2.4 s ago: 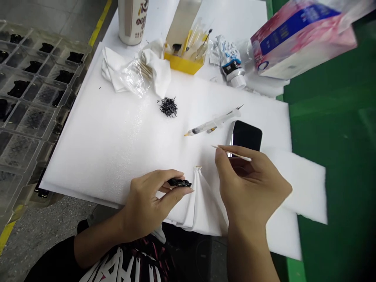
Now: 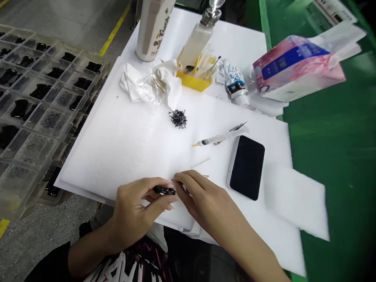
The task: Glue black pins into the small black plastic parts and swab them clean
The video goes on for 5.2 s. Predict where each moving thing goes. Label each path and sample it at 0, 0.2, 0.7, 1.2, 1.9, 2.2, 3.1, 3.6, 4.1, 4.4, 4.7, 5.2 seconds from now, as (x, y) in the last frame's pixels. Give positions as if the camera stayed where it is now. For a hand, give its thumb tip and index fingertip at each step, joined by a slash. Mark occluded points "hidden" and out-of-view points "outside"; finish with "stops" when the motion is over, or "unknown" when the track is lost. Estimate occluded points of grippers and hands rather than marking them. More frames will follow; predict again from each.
small black plastic part: (164, 190) (163, 189) (167, 191) (165, 190) (163, 190) (164, 190) (171, 188) stops
left hand: (178, 195)/(175, 190) (178, 192)/(173, 185) (177, 193)/(177, 186) (176, 193)/(176, 186) (177, 195)/(172, 188) (176, 195)/(172, 188) (169, 188)/(181, 179) (167, 187)/(180, 178) (170, 188)/(179, 176) (172, 188)/(180, 178) (173, 189)/(181, 179) (171, 187)/(177, 179)
right hand: (180, 181)/(174, 186) (184, 186)/(177, 179) (181, 185)/(175, 180) (174, 177)/(172, 187) (179, 184)/(173, 184) (184, 189)/(177, 184) (185, 196)/(175, 185) (181, 200)/(176, 189) unknown

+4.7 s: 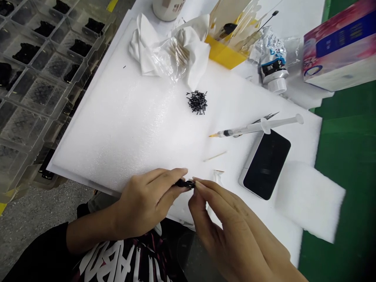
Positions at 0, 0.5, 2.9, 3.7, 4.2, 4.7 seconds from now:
left hand: (187, 185)/(198, 173) (184, 182)/(192, 173) (178, 188)/(198, 174) (180, 188)/(198, 174) (176, 183)/(193, 177) (174, 185)/(195, 175)
right hand: (196, 194)/(198, 178) (192, 197)/(194, 180) (178, 192)/(197, 183) (184, 193)/(199, 179) (179, 196)/(197, 187) (180, 193)/(186, 192)

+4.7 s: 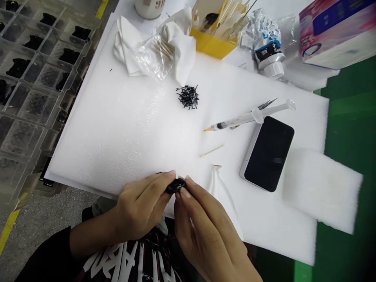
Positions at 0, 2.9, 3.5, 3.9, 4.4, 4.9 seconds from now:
small black plastic part: (175, 186) (167, 186) (167, 186) (165, 184) stops
wooden cotton swab: (211, 150) (214, 214) (218, 223) (213, 225) (213, 226) (210, 226)
left hand: (167, 184)/(185, 173) (166, 188)/(184, 181) (174, 195)/(182, 181) (171, 193)/(182, 179) (170, 196)/(183, 177) (169, 196)/(182, 176)
right hand: (176, 191)/(178, 190) (202, 207)/(208, 214) (185, 202)/(202, 204) (183, 202)/(188, 202) (179, 206)/(184, 200) (178, 206)/(179, 203)

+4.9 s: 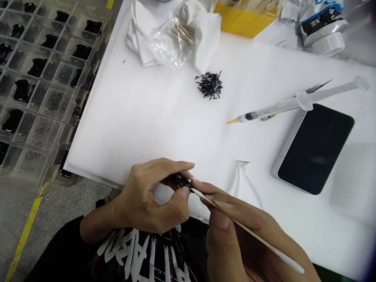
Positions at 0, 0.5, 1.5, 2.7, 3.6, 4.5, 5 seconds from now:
small black plastic part: (182, 181) (181, 180) (182, 180) (183, 179) (185, 179) (192, 182) (194, 183)
wooden cotton swab: (244, 228) (236, 237) (246, 227) (238, 228) hidden (227, 158) (227, 158)
left hand: (189, 192)/(205, 172) (190, 192)/(207, 172) (191, 193)/(204, 172) (187, 192)/(201, 167) (186, 189)/(202, 165) (190, 191)/(214, 171) (192, 193)/(225, 169)
right hand: (199, 203)/(202, 201) (194, 211)/(195, 202) (196, 205)/(203, 198) (194, 206)/(205, 195) unknown

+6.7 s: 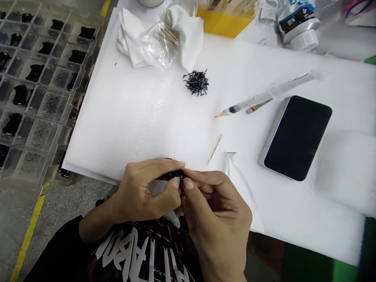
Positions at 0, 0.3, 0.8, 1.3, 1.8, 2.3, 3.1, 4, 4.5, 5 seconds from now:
wooden cotton swab: (214, 150) (214, 150) (214, 150) (214, 150) (214, 150) (214, 147) (321, 225) (240, 193) (234, 200) (234, 200)
left hand: (177, 179)/(195, 171) (177, 178)/(197, 171) (174, 176)/(194, 167) (176, 179)/(190, 163) (172, 171)/(192, 166) (173, 173)/(190, 167) (185, 186)/(193, 171) (195, 181)/(191, 168) stops
right hand: (181, 175)/(181, 175) (183, 176)/(182, 174) (179, 175)/(181, 173) (186, 172)/(180, 170) (185, 173)/(176, 168) (205, 149)/(213, 163) (284, 222)/(278, 201) (200, 182)/(221, 180) (194, 190)/(205, 181) (200, 186)/(206, 185)

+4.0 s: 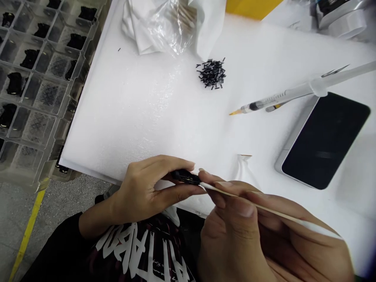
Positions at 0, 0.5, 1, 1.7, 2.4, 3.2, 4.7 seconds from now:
wooden cotton swab: (267, 209) (259, 217) (260, 218) (257, 215) (256, 209) (250, 208) (249, 208)
left hand: (206, 188)/(202, 173) (203, 185)/(200, 171) (203, 187)/(199, 171) (206, 190)/(202, 172) (207, 190)/(206, 172) (205, 187)/(201, 174) (200, 183)/(199, 172)
right hand: (213, 189)/(241, 191) (204, 197)/(220, 190) (212, 194)/(221, 195) (202, 195)/(222, 192) (201, 189)/(226, 189) (200, 182)/(218, 185) (196, 182)/(213, 182)

